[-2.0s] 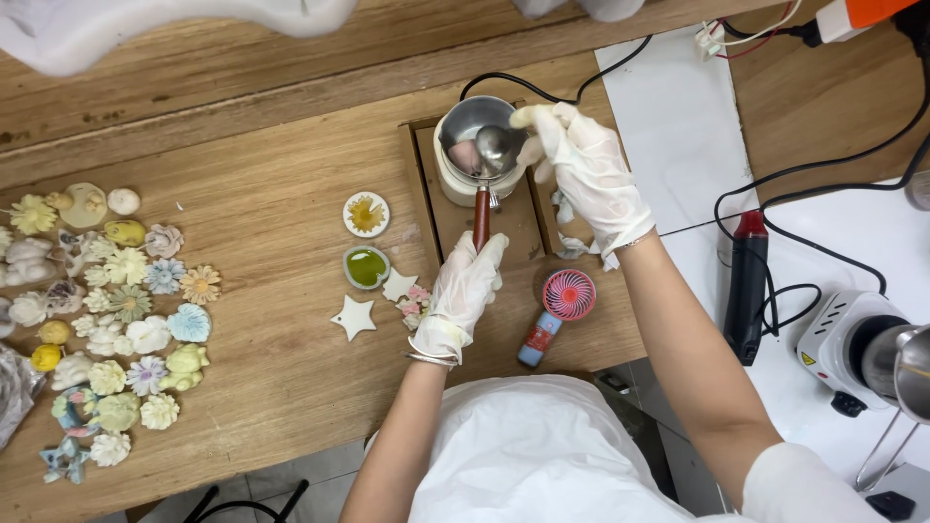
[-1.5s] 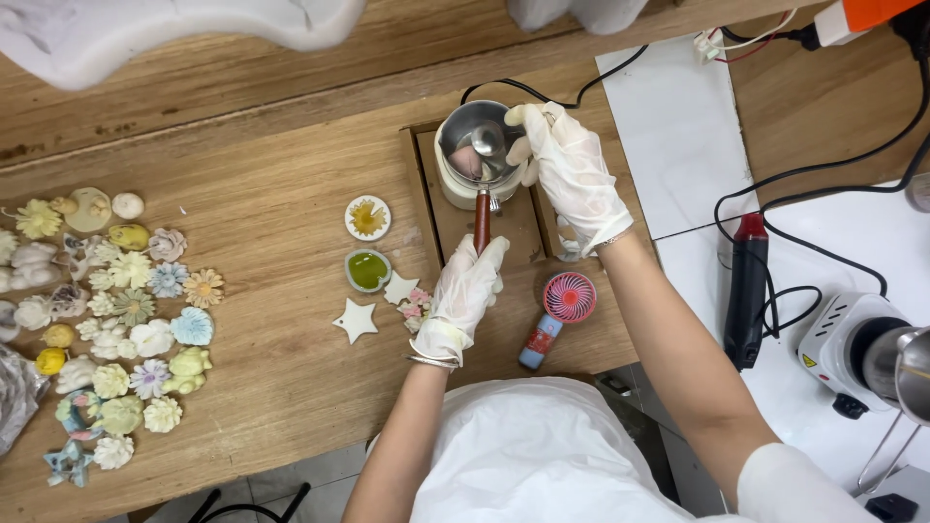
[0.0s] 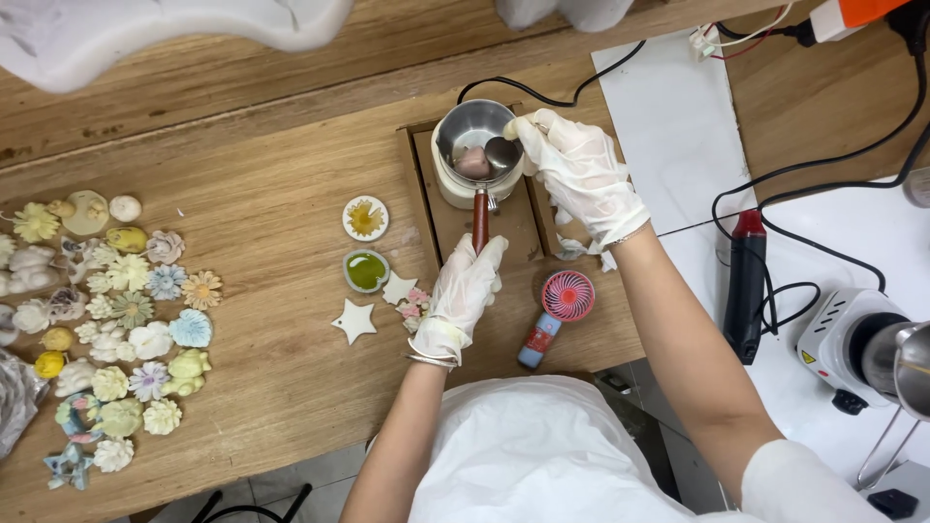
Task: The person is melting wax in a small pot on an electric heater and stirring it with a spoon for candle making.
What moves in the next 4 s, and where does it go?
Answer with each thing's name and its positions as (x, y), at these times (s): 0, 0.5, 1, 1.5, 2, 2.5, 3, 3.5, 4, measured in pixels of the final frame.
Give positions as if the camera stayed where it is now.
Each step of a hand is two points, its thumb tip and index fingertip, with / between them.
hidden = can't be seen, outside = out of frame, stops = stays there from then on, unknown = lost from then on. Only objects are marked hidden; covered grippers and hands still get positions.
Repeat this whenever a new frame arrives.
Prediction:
metal spoon: (501, 150) (496, 146) (494, 147) (474, 150) (483, 159) (481, 131) (461, 140) (495, 136) (480, 144)
right hand: (521, 124)/(510, 131) (513, 110)/(507, 129) (518, 101)/(511, 119) (510, 112)/(495, 133) (523, 106)/(515, 130) (519, 120)/(510, 121) (492, 135)/(488, 131) (518, 144)/(511, 134) (509, 149)/(501, 145)

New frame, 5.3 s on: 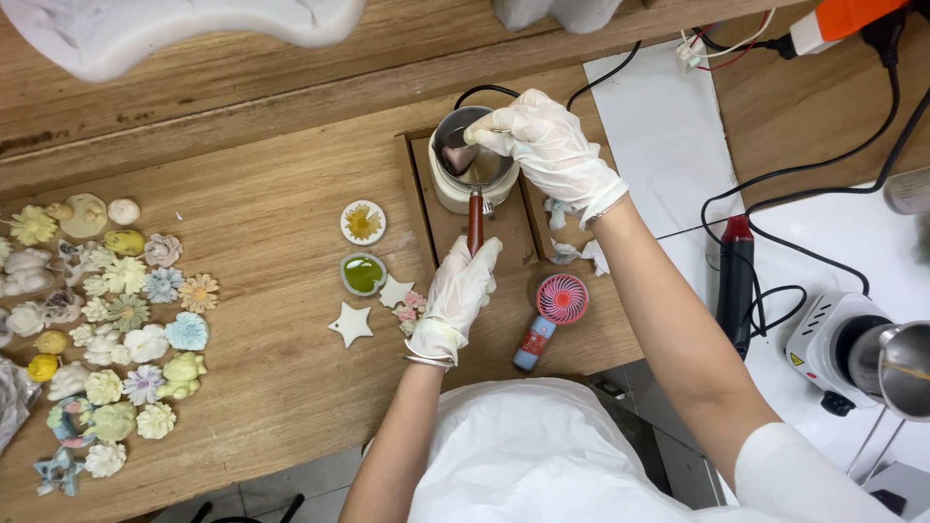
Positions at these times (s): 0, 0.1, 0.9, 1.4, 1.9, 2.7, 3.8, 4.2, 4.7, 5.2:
metal spoon: (458, 138) (456, 136) (486, 143) (493, 149) (495, 136) (481, 138) (478, 140) (489, 157) (488, 141) (481, 143)
pink wax chunk: (459, 157) (459, 155) (481, 167) (478, 169) (460, 150) (463, 157) (462, 143) stops
right hand: (481, 142)/(478, 134) (478, 142)/(474, 135) (503, 141)/(500, 133) (511, 129)/(506, 129) (531, 103)/(526, 114) (519, 106)/(512, 124) (514, 104)/(512, 120) (503, 99)/(512, 129) (512, 84)/(515, 111) (496, 97)/(501, 121)

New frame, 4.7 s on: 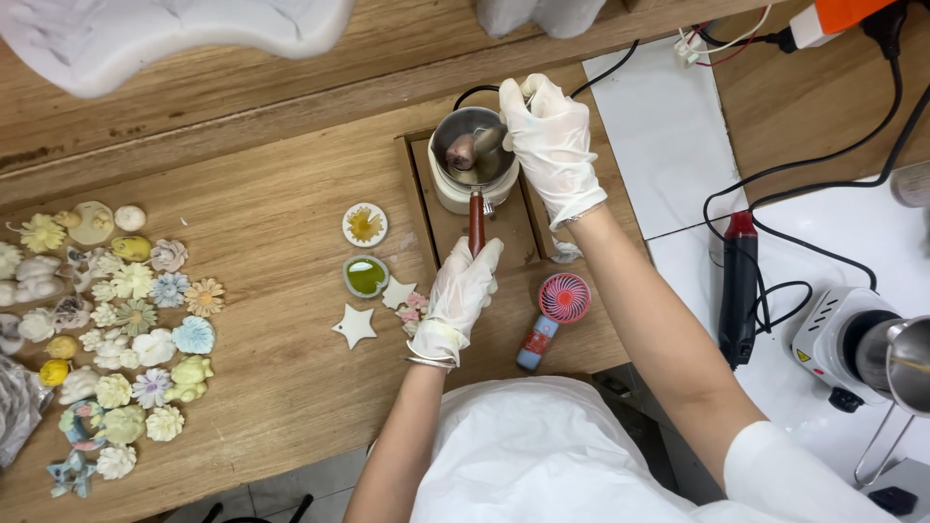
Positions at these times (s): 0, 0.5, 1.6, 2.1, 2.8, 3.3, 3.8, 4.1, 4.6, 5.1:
metal spoon: (485, 144) (479, 145) (483, 164) (487, 154) (486, 164) (494, 125) (484, 151) (493, 147) (479, 140) (482, 162)
right hand: (508, 86)/(511, 113) (492, 100)/(498, 123) (488, 106)/(495, 129) (501, 93)/(510, 124) (496, 99)/(514, 118) (517, 71)/(522, 104) (494, 103)/(496, 128) (510, 86)/(513, 120) (499, 91)/(501, 120) (483, 111)/(496, 135)

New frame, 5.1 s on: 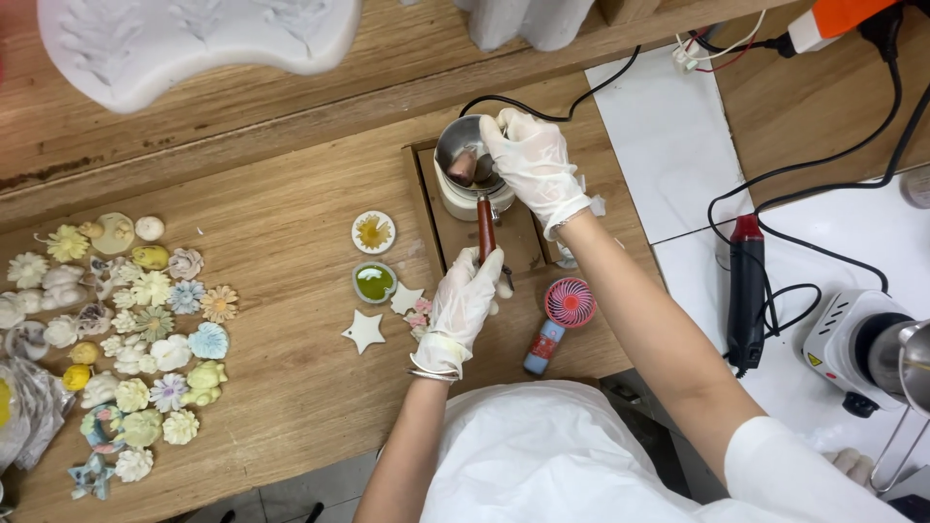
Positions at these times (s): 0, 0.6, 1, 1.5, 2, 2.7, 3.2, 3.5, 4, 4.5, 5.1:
metal spoon: (484, 169) (490, 138) (478, 136) (468, 157) (500, 143) (466, 165) (499, 148) (483, 156) (507, 142) (497, 143) (482, 166)
pink wax chunk: (462, 167) (480, 154) (480, 162) (486, 163) (492, 164) (495, 166) (497, 167) (497, 163) (495, 161) (483, 180) (484, 185)
left hand: (499, 252)/(499, 261) (499, 252)/(499, 259) (499, 252)/(499, 260) (500, 252)/(499, 260) (503, 253)/(501, 262) (507, 251)/(504, 261) (506, 252)/(505, 261) (506, 249)/(496, 243) (508, 251)/(498, 240) (536, 249)/(528, 248) (497, 316)/(500, 314)
right hand: (484, 120)/(498, 143) (508, 114)/(511, 108) (490, 130)/(499, 133) (481, 165)/(486, 156) (494, 111)/(517, 127) (469, 148)/(485, 153) (521, 156)/(516, 143) (516, 176)/(507, 160) (524, 177)/(522, 161) (540, 166)/(530, 150) (591, 203)/(586, 176)

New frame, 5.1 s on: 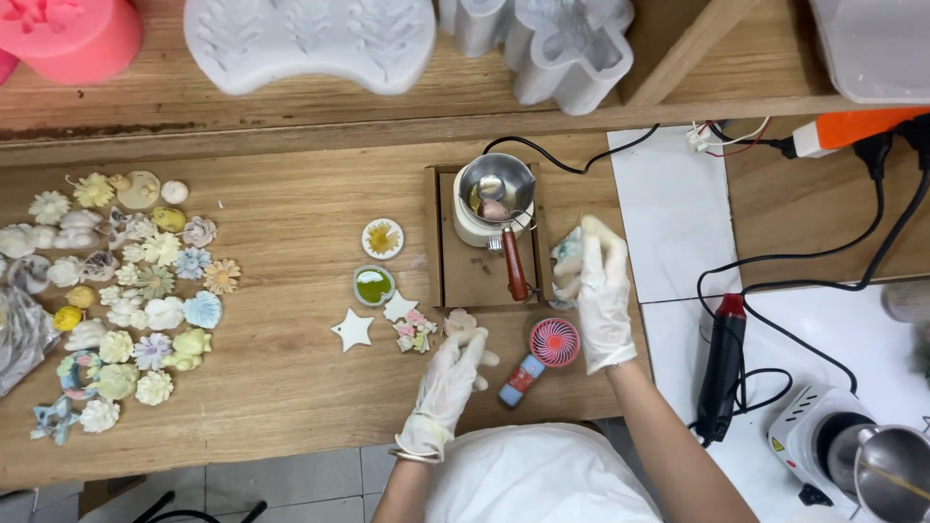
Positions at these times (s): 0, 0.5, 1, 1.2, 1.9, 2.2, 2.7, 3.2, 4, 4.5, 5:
metal spoon: (491, 189) (491, 189) (491, 189) (491, 189) (491, 189) (500, 198) (489, 192) (491, 208) (492, 194) (493, 222) (487, 200)
left hand: (481, 334)/(483, 335) (423, 396)/(424, 430) (424, 393)/(426, 424) (425, 393)/(427, 423) (441, 378)/(437, 405) (457, 268)/(474, 287) (480, 262)/(497, 283) stops
right hand: (583, 243)/(584, 220) (502, 254)/(496, 259) (492, 256)/(481, 257) (494, 249)/(480, 252) (539, 241)/(541, 246) (500, 232)/(518, 217) (505, 193)/(509, 184) (509, 239)/(502, 217) (509, 222)/(504, 205) (516, 243)/(501, 226) (509, 224)/(501, 209)

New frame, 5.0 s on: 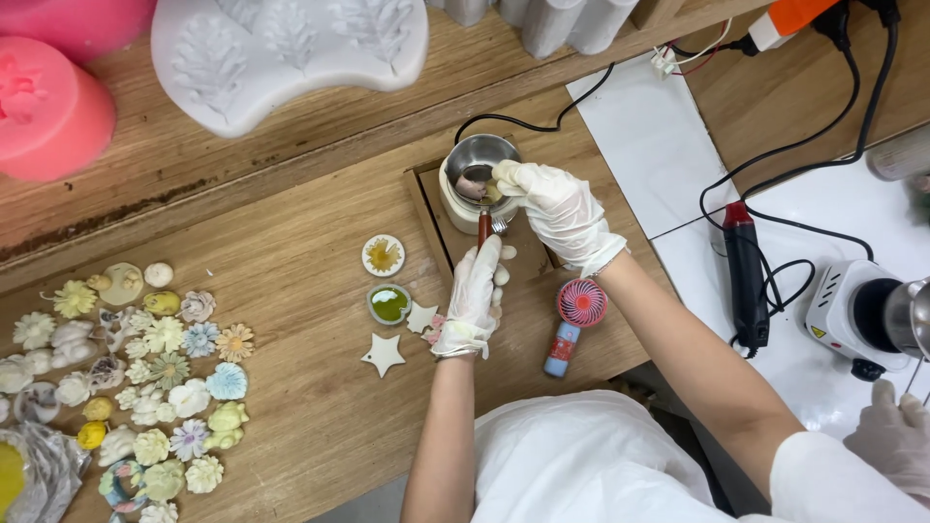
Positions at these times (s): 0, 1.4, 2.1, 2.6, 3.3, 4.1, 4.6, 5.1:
metal spoon: (478, 173) (473, 164) (467, 166) (470, 168) (473, 171) (492, 165) (498, 175) (490, 179)
pink wax chunk: (469, 187) (467, 179) (470, 178) (471, 176) (490, 179) (496, 182) (495, 194) (488, 196)
right hand: (512, 187)/(500, 175) (504, 151)/(486, 158) (490, 150)/(487, 172) (494, 174)/(482, 171) (495, 175)/(488, 180) (520, 162)/(507, 158) (527, 161)/(513, 160) (520, 151)/(505, 161)

